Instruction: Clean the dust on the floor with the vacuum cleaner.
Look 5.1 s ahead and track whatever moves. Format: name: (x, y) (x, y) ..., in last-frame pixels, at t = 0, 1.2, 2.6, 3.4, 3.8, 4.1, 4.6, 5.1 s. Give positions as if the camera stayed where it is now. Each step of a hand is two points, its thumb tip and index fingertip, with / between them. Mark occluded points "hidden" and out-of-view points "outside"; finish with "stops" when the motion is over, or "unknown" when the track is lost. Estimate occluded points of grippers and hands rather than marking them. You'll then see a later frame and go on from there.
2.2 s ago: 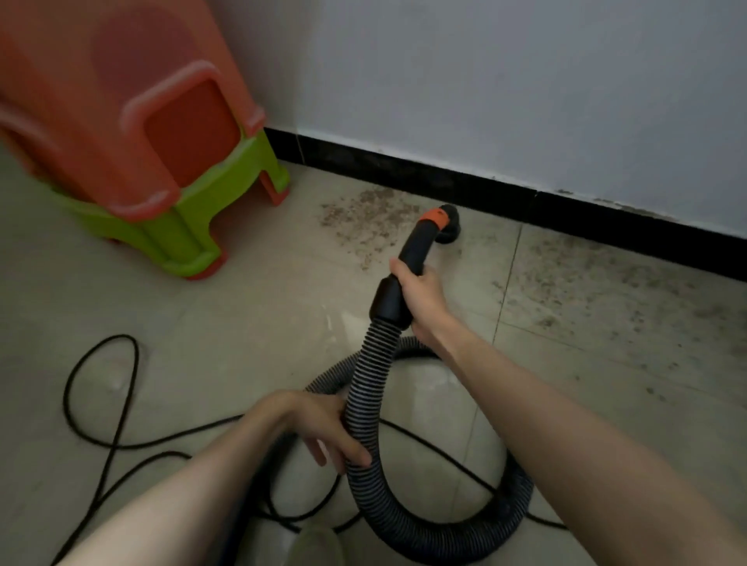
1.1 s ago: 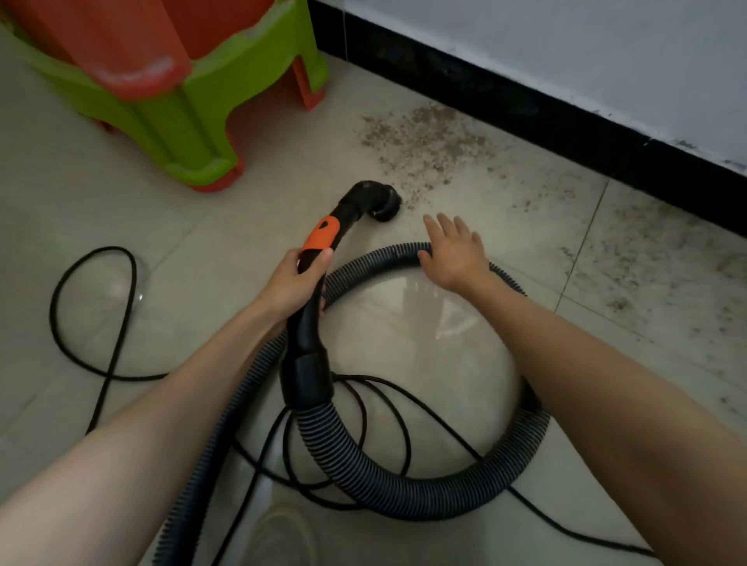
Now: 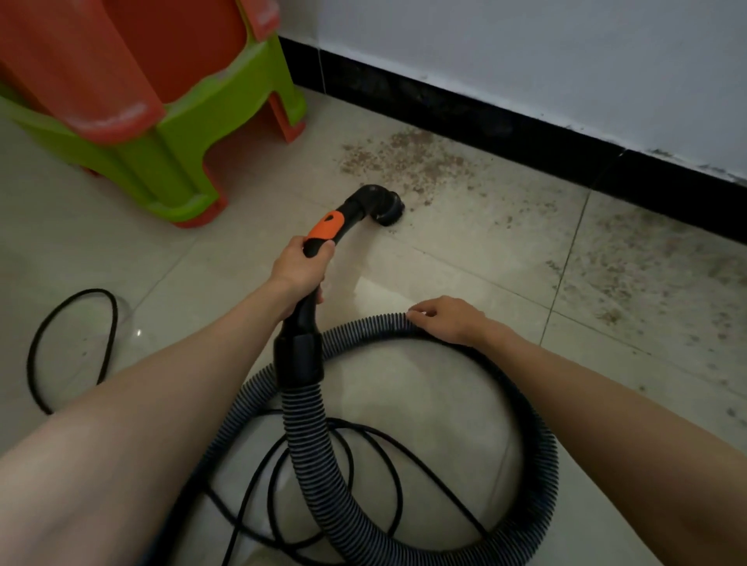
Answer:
black vacuum hose with orange-trimmed handle and brush nozzle: (299, 356) (288, 349) (313, 320) (313, 339) (315, 341) (325, 341) (331, 346) (336, 343)
left hand: (329, 242)/(320, 248) (259, 223)/(281, 257) (273, 212)/(292, 237) (324, 221)/(330, 241) (339, 232)/(346, 258) (333, 234)/(349, 255) (336, 239)/(350, 256) (334, 232)/(354, 246)
right hand: (404, 310)/(406, 312) (278, 325)/(266, 344) (362, 251)/(379, 222) (382, 239)/(373, 258) (347, 287)/(350, 306) (338, 282)/(345, 295) (328, 308)/(334, 311) (327, 319)/(323, 314)

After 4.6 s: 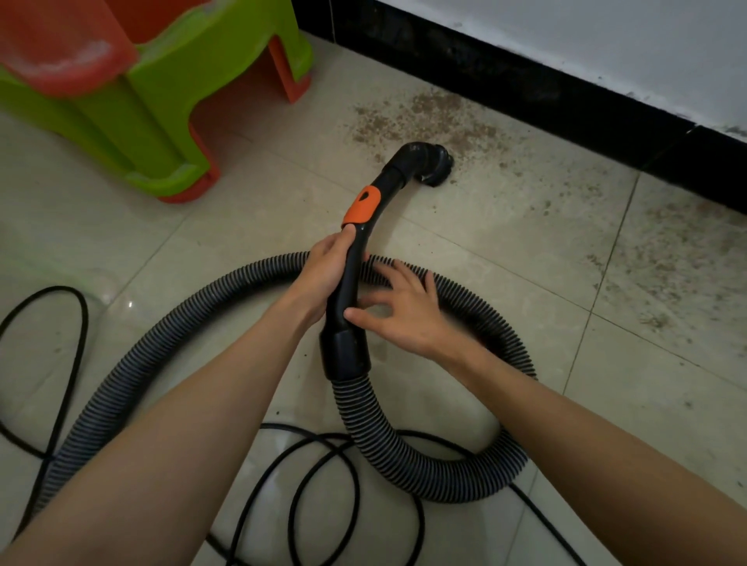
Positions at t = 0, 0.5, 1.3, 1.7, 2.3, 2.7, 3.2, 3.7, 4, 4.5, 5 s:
black vacuum hose with orange-trimmed handle and brush nozzle: (344, 351) (351, 348) (549, 244) (623, 115) (651, 192) (594, 205) (477, 274) (412, 249) (390, 239) (352, 242) (344, 241)
left hand: (351, 225)/(368, 246) (349, 216)/(371, 232) (343, 259)/(351, 231) (266, 317)/(266, 288) (295, 327)/(292, 278) (340, 339)/(331, 294) (242, 333)/(247, 313) (417, 273)/(396, 228) (389, 279)/(365, 219) (367, 279)/(339, 232) (361, 277)/(343, 242)
right hand: (343, 308)/(348, 310) (341, 324)/(336, 314) (517, 201)/(514, 198) (593, 133)/(618, 112) (684, 74)/(702, 93) (612, 124)/(626, 138) (507, 227)/(512, 239) (451, 205)/(450, 210) (414, 191)/(424, 186) (342, 159)/(350, 170) (329, 156)/(356, 156)

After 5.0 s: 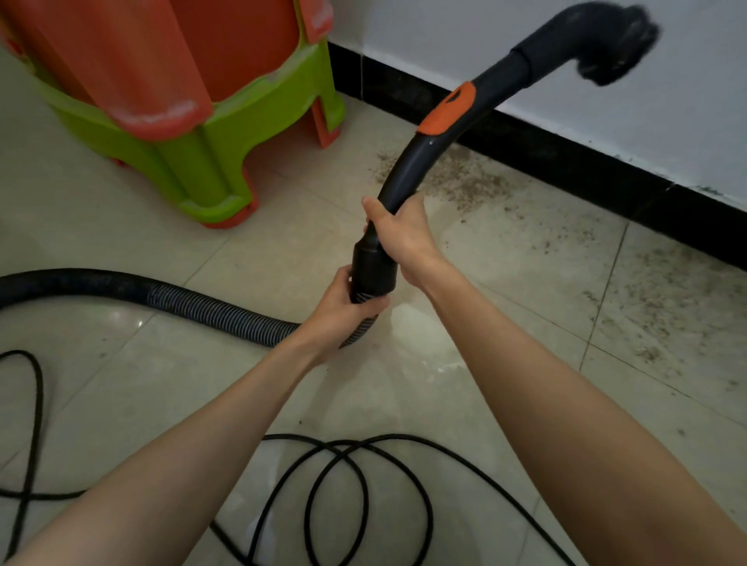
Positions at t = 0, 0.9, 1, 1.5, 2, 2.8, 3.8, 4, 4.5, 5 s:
black vacuum hose with orange-trimmed handle and brush nozzle: (372, 267) (364, 318) (358, 314) (351, 303) (371, 237) (454, 268) (517, 304) (480, 281) (386, 266) (404, 257)
left hand: (386, 299)/(370, 269) (361, 210)/(362, 227) (349, 207)/(352, 225) (327, 198)/(337, 216) (351, 151)/(349, 170) (449, 179)/(443, 197) (525, 206)/(509, 222) (481, 179)/(468, 195) (361, 171)/(347, 187) (394, 163)/(383, 182)
right hand: (365, 197)/(386, 197) (344, 285)/(352, 288) (346, 280)/(353, 282) (338, 265)/(340, 275) (364, 201)/(363, 218) (454, 227)/(449, 249) (533, 262)/(526, 281) (492, 238)/(488, 260) (380, 224)/(377, 246) (404, 215)/(400, 238)

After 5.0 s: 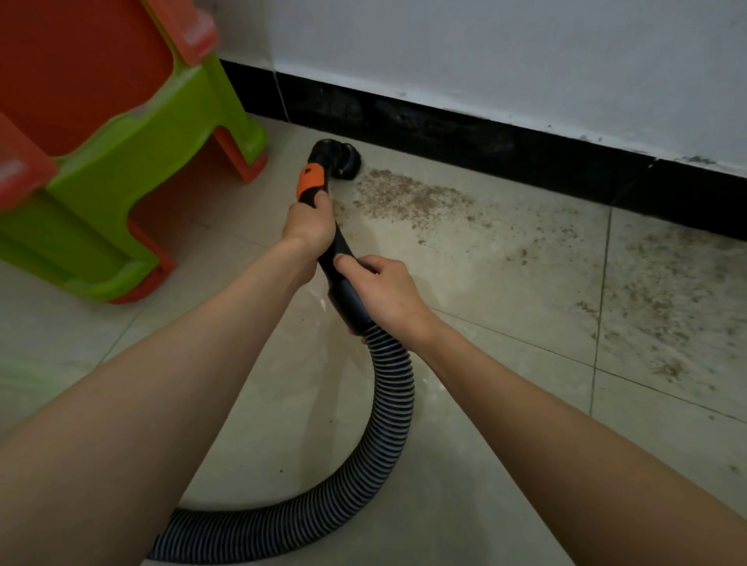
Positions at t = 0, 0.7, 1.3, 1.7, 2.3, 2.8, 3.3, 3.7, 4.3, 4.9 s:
black vacuum hose with orange-trimmed handle and brush nozzle: (349, 305) (464, 350) (461, 344) (315, 336) (344, 335) (414, 368) (471, 388) (391, 351) (278, 372) (398, 378)
left hand: (318, 191)/(314, 214) (446, 226)/(432, 250) (458, 215)/(442, 235) (269, 229)/(268, 248) (327, 219)/(334, 245) (407, 237)/(418, 270) (478, 254)/(484, 290) (374, 217)/(382, 244) (253, 249)/(267, 276) (385, 248)/(387, 276)
right hand: (332, 257)/(335, 285) (453, 298)/(447, 327) (458, 290)/(452, 320) (290, 293)/(297, 325) (337, 283)/(333, 310) (413, 319)/(398, 360) (493, 344)/(447, 379) (398, 305)/(380, 348) (258, 333)/(267, 387) (404, 338)/(380, 386)

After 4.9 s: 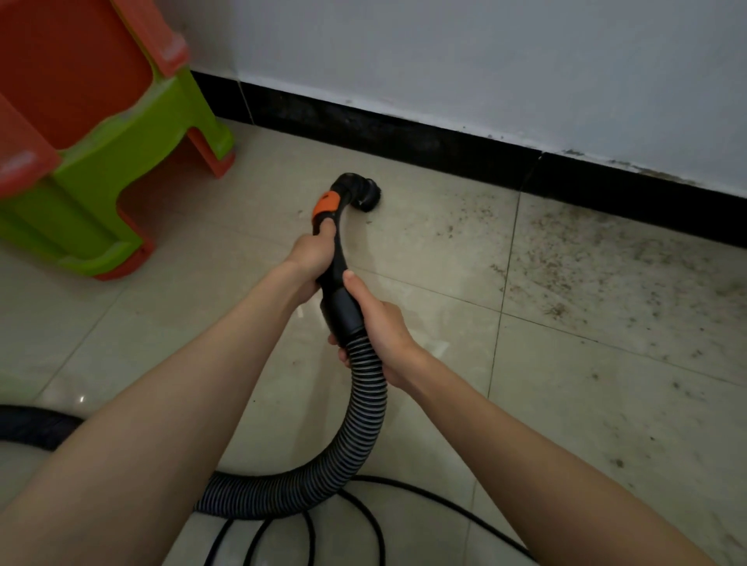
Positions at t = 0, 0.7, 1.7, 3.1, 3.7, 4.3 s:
black vacuum hose with orange-trimmed handle and brush nozzle: (342, 315) (341, 302) (376, 344) (367, 395) (416, 474) (485, 355)
left hand: (330, 219)/(335, 244) (312, 212)/(315, 232) (362, 240)/(363, 265) (335, 283)/(340, 303) (371, 342)/(373, 355) (444, 258)/(439, 276)
right hand: (339, 274)/(327, 318) (334, 261)/(325, 304) (378, 306)/(357, 348) (359, 357)/(343, 406) (407, 432)/(391, 486) (492, 312)/(478, 360)

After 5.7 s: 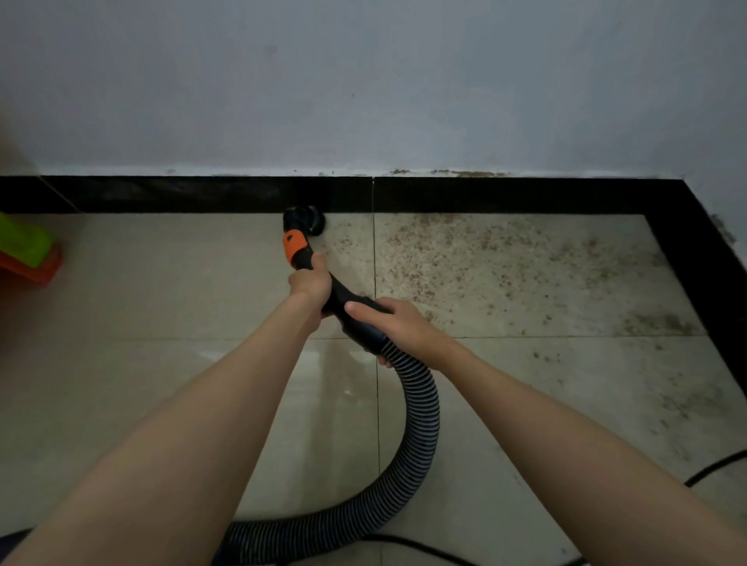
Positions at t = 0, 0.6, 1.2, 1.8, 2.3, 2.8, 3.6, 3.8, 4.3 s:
black vacuum hose with orange-trimmed handle and brush nozzle: (363, 329) (427, 328) (323, 338) (372, 360) (328, 346) (354, 381) (339, 382) (358, 405) (402, 420)
left hand: (316, 255)/(313, 275) (385, 248)/(378, 267) (289, 259)/(287, 275) (354, 267)/(354, 288) (294, 263)/(293, 280) (332, 284)/(334, 304) (297, 288)/(290, 306) (316, 300)/(311, 318) (361, 307)/(350, 327)
right hand: (344, 303)/(358, 323) (415, 299)/(419, 322) (309, 311)/(324, 337) (359, 326)/(370, 359) (311, 316)/(324, 346) (337, 347)/(347, 382) (318, 350)/(329, 386) (339, 371)/(347, 406) (384, 382)/(394, 414)

